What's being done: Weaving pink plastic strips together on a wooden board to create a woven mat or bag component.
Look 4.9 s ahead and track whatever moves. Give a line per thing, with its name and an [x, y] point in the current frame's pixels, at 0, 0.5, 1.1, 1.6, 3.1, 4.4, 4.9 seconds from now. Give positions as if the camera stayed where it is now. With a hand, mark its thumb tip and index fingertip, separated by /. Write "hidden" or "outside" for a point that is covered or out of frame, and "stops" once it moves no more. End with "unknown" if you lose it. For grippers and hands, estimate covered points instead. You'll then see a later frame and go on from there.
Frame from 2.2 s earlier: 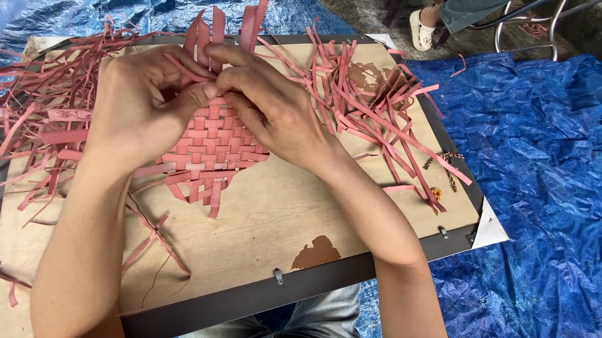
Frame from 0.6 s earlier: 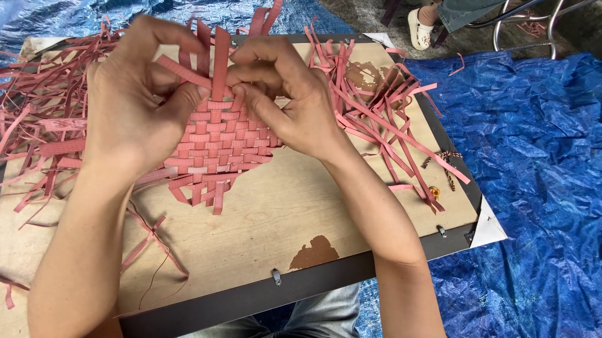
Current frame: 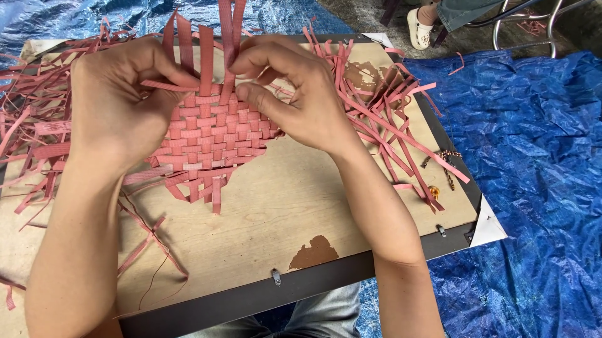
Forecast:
pink woven strip mat: [207, 131] [214, 135] [220, 127] [226, 137] [233, 140] [238, 145] [239, 143]
left hand: [162, 92]/[196, 86] [176, 95]/[203, 92] [192, 87]/[192, 65] [223, 96]/[184, 61] [232, 98]/[225, 86] [231, 94]/[221, 103] [231, 93]/[225, 102]
right hand: [242, 86]/[235, 72] [234, 87]/[239, 88] [241, 80]/[247, 74] [251, 89]/[245, 47] [252, 79]/[251, 66] [249, 100]/[248, 61] [271, 102]/[259, 96]

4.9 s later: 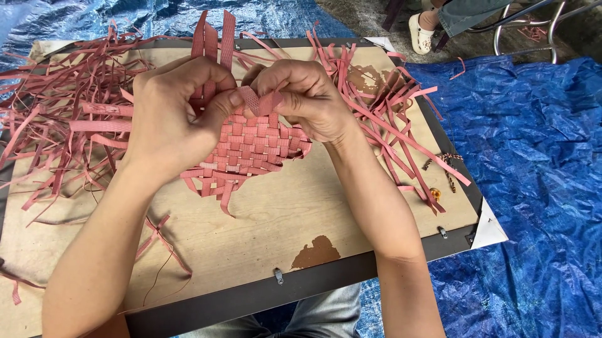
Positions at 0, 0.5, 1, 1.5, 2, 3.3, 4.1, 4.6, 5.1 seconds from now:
pink woven strip mat: [243, 143] [240, 140] [230, 133] [225, 130] [228, 125] [221, 130] stops
left hand: [235, 95]/[230, 103] [232, 89]/[223, 98] [222, 80]/[218, 84] [218, 74]/[214, 80] [220, 72]/[216, 76] [222, 76]/[219, 78] [232, 81]/[215, 97] [217, 80]/[219, 79] [221, 83]/[230, 76]
right hand: [274, 103]/[263, 97] [253, 72]/[282, 54] [258, 66]/[251, 76] [253, 67]/[252, 60] [251, 78]/[246, 63] [244, 86]/[247, 68] [246, 92]/[239, 81] [251, 78]/[242, 78] [247, 88]/[249, 82]

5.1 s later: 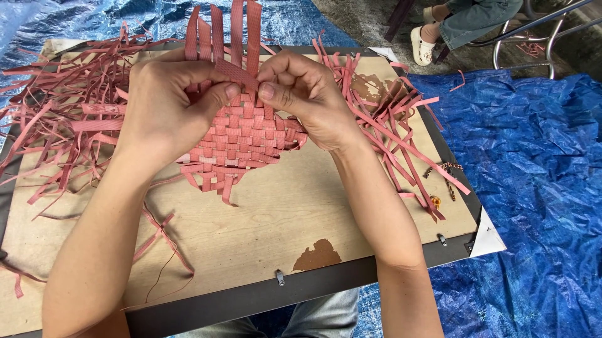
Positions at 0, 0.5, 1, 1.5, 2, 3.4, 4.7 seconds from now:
pink woven strip mat: [235, 131] [238, 136] [236, 133] [238, 135] [240, 141] [246, 146] [229, 134]
left hand: [234, 85]/[243, 78] [234, 89]/[246, 84] [236, 94]/[234, 80] [240, 93]/[243, 80] [240, 99]/[239, 98] [249, 106]/[240, 91] [230, 89]/[222, 91]
right hand: [261, 90]/[263, 85] [253, 96]/[265, 93] [272, 83]/[264, 74] [258, 91]/[259, 78] [253, 88]/[272, 89] [259, 98]/[250, 86] [244, 97]/[247, 80]

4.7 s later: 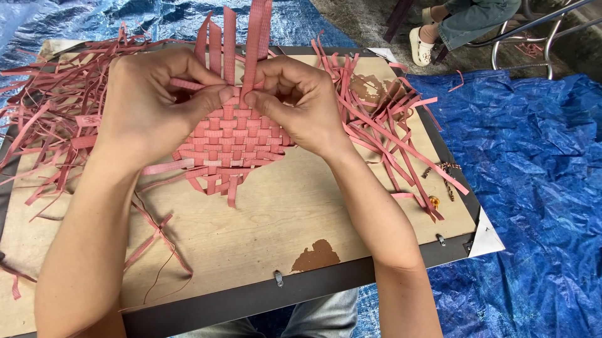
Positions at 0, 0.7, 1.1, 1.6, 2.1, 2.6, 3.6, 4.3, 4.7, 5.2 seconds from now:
pink woven strip mat: [229, 133] [227, 118] [229, 115] [239, 121] [245, 140] [250, 137] [249, 119] [269, 122] [258, 119] [261, 134]
left hand: [231, 89]/[223, 90] [203, 64]/[214, 24] [222, 73]/[224, 76] [231, 69]/[230, 77] [231, 102]/[234, 89] [237, 89]/[212, 93] [231, 83]/[216, 97] [243, 111]/[230, 61] [222, 106]/[229, 83] [240, 116]/[227, 34]
right hand: [245, 97]/[247, 80] [255, 85]/[244, 80] [258, 85]/[240, 70] [254, 81]/[250, 75] [255, 84]/[257, 83] [256, 80]/[255, 82] [268, 70]/[262, 68] [290, 70]/[281, 74] [280, 55]/[286, 42] [268, 85]/[263, 86]

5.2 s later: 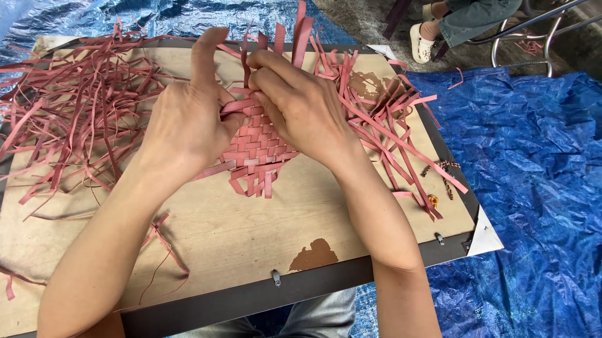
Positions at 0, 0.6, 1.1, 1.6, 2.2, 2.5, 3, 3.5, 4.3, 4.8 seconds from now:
pink woven strip mat: [256, 134] [255, 128] [260, 129] [244, 116] [246, 134] [246, 141] [245, 140] [240, 142] stops
left hand: [234, 115]/[220, 31] [242, 108]/[247, 77] [232, 110]/[221, 58] [223, 103]/[208, 73] [227, 114]/[224, 81] [227, 117]/[221, 88] [215, 113]/[210, 98] [241, 113]/[244, 94] [238, 100]/[231, 108] [243, 105]/[227, 120]
right hand: [262, 84]/[257, 85] [258, 74]/[254, 67] [265, 80]/[265, 43] [290, 64]/[298, 30] [268, 107]/[275, 95] [266, 110]/[266, 98] [257, 98]/[265, 99] [251, 104]/[251, 96] [246, 105]/[255, 81] [251, 102]/[266, 92]

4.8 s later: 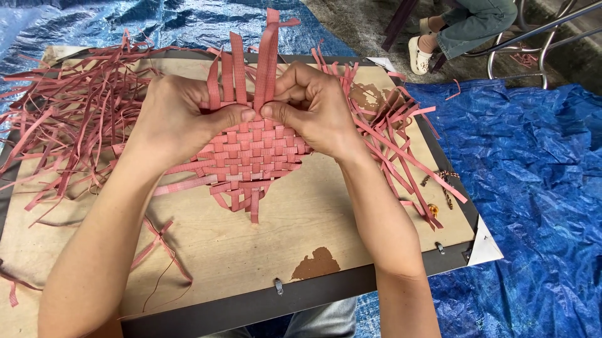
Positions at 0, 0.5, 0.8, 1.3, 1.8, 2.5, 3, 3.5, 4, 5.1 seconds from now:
pink woven strip mat: [248, 150] [246, 154] [247, 162] [257, 171] [262, 158] [259, 160] [263, 163] [265, 167] [265, 171] [266, 156]
left hand: [253, 113]/[237, 127] [255, 116]/[256, 95] [259, 119]/[241, 131] [269, 134]/[274, 120] [257, 123]/[256, 117] [254, 119]/[257, 110] [254, 114]/[255, 109] [257, 113]/[256, 108] [256, 109]/[246, 114] [254, 107]/[259, 103]
right hand: [260, 110]/[275, 100] [286, 84]/[273, 100] [266, 121]/[268, 111] [273, 148]/[260, 119] [267, 101]/[264, 92] [270, 109]/[268, 99] [271, 116]/[271, 117] [276, 113]/[268, 111] [269, 119]/[262, 103] [278, 89]/[267, 90]

